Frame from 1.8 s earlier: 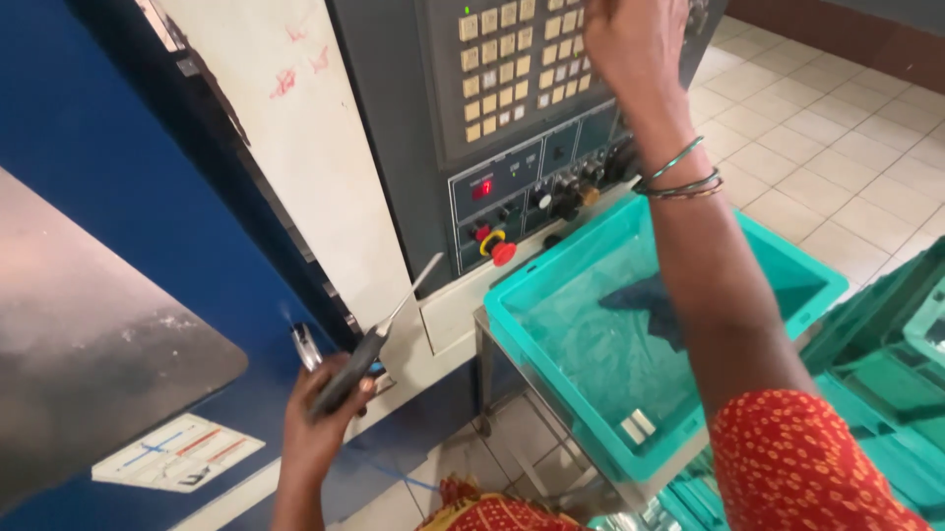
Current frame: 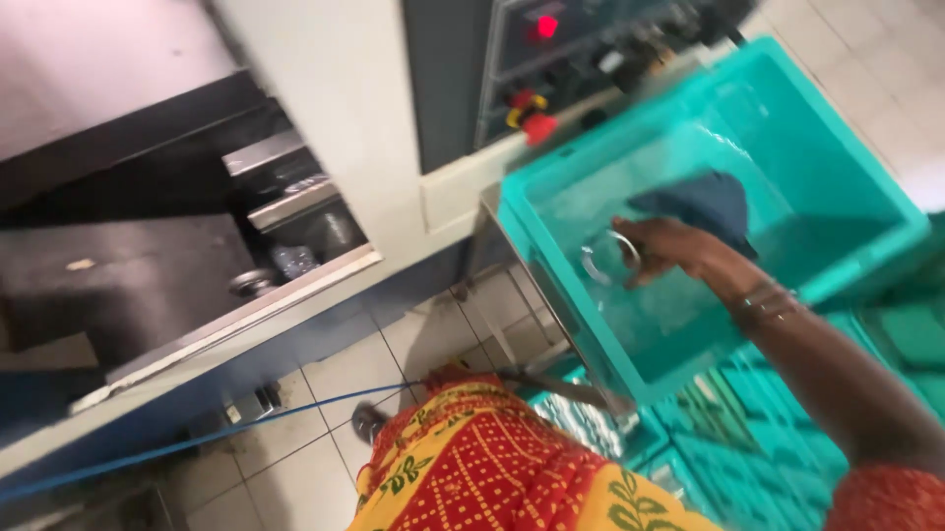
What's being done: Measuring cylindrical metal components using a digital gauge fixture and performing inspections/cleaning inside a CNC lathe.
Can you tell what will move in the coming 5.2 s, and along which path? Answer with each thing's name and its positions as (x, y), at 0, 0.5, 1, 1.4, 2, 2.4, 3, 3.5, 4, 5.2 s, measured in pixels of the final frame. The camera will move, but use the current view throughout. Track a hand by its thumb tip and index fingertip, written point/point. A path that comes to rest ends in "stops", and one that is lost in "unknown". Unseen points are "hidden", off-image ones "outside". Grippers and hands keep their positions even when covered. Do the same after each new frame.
black air blow gun with blue hose: hidden outside outside outside outside (35, 363) (57, 337) (19, 368) (3, 386) outside
shiny cylindrical metal ring: (608, 258) (627, 228) (452, 281) (194, 360) (40, 206) outside outside outside outside (20, 48)
shiny cylindrical metal ring: hidden hidden hidden hidden outside outside outside outside outside (90, 142)
right hand: (619, 222)/(627, 256) (618, 244)/(621, 206) (607, 232)/(613, 223) (230, 360)/(214, 296) (71, 193)/(64, 185) outside outside outside outside (80, 19)/(52, 60)

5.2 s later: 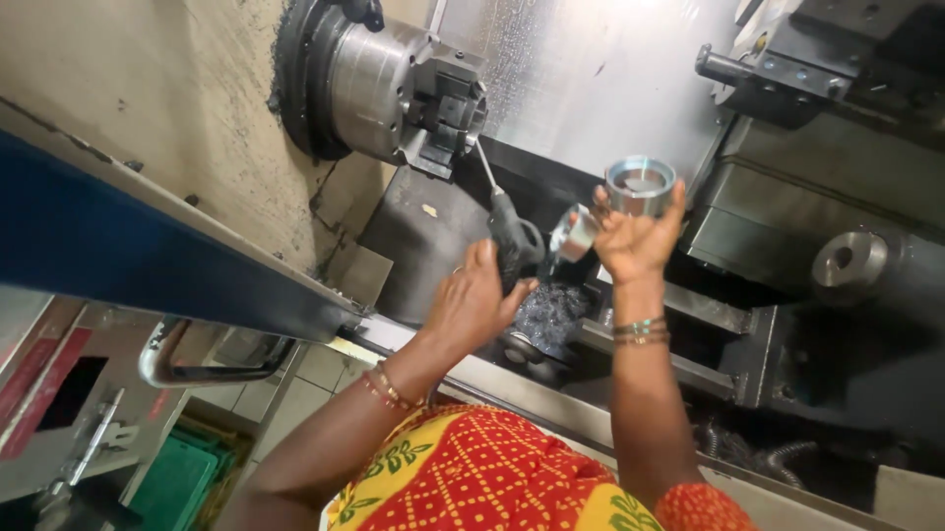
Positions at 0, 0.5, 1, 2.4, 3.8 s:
black air blow gun with blue hose: (511, 236) (518, 204) (524, 214) (407, 346) (175, 366)
shiny cylindrical metal ring: (639, 186) (653, 233) (636, 241) (573, 213) (486, 123)
shiny cylindrical metal ring: (573, 233) (592, 275) (582, 285) (554, 258) (505, 187)
left hand: (532, 284)/(490, 253) (547, 244)/(501, 219) (549, 257)/(502, 225) (427, 395)/(427, 370) (207, 340)/(172, 342)
right hand: (687, 184)/(620, 171) (704, 232)/(627, 223) (685, 237)/(617, 230) (612, 202)/(560, 193) (482, 134)/(501, 120)

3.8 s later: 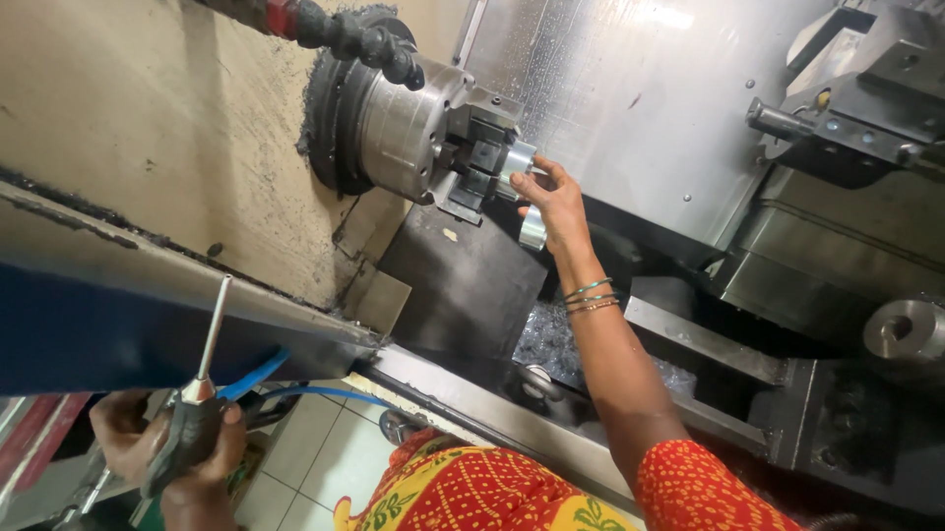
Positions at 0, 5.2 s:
right hand: (513, 177)/(532, 159) (499, 185)/(514, 150)

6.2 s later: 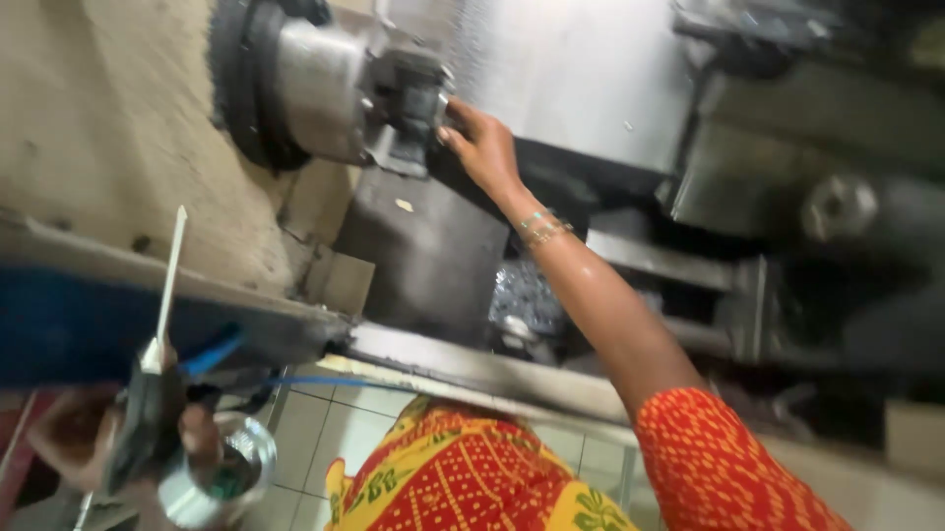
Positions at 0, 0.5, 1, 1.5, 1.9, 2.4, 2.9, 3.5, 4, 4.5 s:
black air blow gun with blue hose: hidden (149, 429) (160, 374) (164, 309) (219, 352) (454, 461) outside outside outside outside
blue sliding lathe door with window: (118, 332) (118, 332) (118, 332) (158, 266) (146, 291) (229, 367) (467, 402) (580, 427) stops
shiny cylindrical metal ring: (442, 114) (455, 159) (455, 159) (455, 159) (455, 159) hidden hidden hidden hidden hidden
shiny cylindrical metal ring: hidden (186, 520) (162, 462) (182, 393) (237, 436) outside outside outside outside (353, 525)
right hand: (445, 133)/(452, 98) (632, 452)/(634, 421) outside outside outside outside outside outside outside outside

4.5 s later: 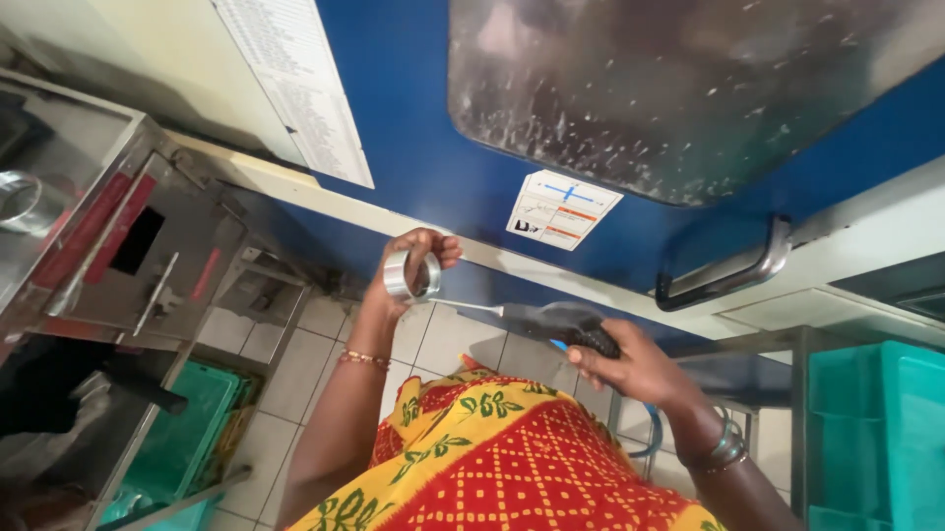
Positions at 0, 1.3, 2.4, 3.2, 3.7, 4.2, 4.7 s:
black air blow gun with blue hose: (561, 324) (527, 308) (531, 304) (491, 330) (482, 298) (470, 316) (468, 320)
shiny cylindrical metal ring: (412, 274) (358, 276) (368, 265) (362, 248) (357, 256) (333, 245) (335, 272)
left hand: (426, 230)/(438, 238) (380, 228)/(390, 245) (388, 236)/(385, 230) (357, 238)/(367, 233) (316, 228)/(361, 225) (329, 222)/(344, 212) (305, 243)/(338, 236)
right hand: (567, 347)/(576, 350) (526, 341)/(533, 346) (530, 339)/(534, 340) (487, 357)/(494, 340) (474, 330)/(486, 330) (467, 338)/(483, 329) (465, 362)/(468, 337)

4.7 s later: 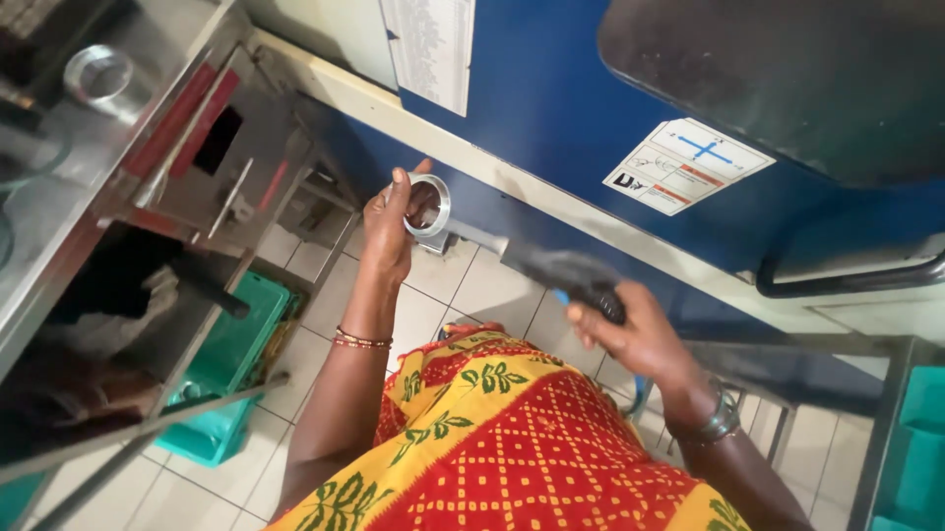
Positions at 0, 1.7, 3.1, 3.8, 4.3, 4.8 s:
shiny cylindrical metal ring: (424, 205) (105, 405) outside outside outside outside
left hand: (401, 170)/(428, 166) (32, 399)/(84, 411) outside outside outside outside
right hand: (563, 321)/(561, 295) (659, 297)/(683, 281) outside outside outside outside

